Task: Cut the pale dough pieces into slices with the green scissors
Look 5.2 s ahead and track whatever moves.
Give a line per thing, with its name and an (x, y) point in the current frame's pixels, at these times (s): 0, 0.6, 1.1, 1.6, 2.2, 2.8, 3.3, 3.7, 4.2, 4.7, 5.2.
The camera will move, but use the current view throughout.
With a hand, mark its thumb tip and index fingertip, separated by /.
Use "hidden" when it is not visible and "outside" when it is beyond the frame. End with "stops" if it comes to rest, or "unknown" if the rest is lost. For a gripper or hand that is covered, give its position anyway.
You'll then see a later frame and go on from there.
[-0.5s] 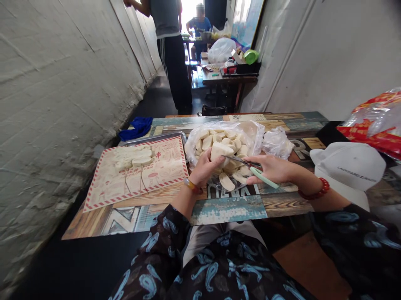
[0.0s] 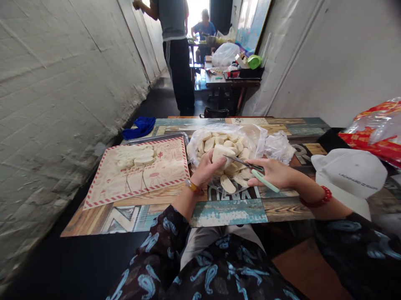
pale dough piece: (222, 156) (223, 157) (223, 155) (224, 155) (226, 156) (226, 160) (228, 162) (227, 163) (225, 159) (221, 158) (220, 157)
left hand: (227, 159)/(226, 153) (227, 160)/(227, 154) (225, 159)/(224, 151) (223, 155)/(226, 150) (226, 158)/(227, 154) (229, 159)/(230, 155) (227, 159)/(230, 156) (230, 161)/(231, 158) (226, 158)/(227, 151) (218, 152)/(222, 152) (223, 158)/(221, 151)
right hand: (247, 183)/(242, 164) (247, 179)/(244, 173) (249, 182)/(247, 167) (250, 184)/(247, 167) (245, 181)/(241, 163) (245, 177)/(241, 171) (246, 182)/(242, 166) (244, 178)/(241, 170) (245, 171)/(245, 169) (251, 179)/(249, 166) (248, 179)/(247, 165)

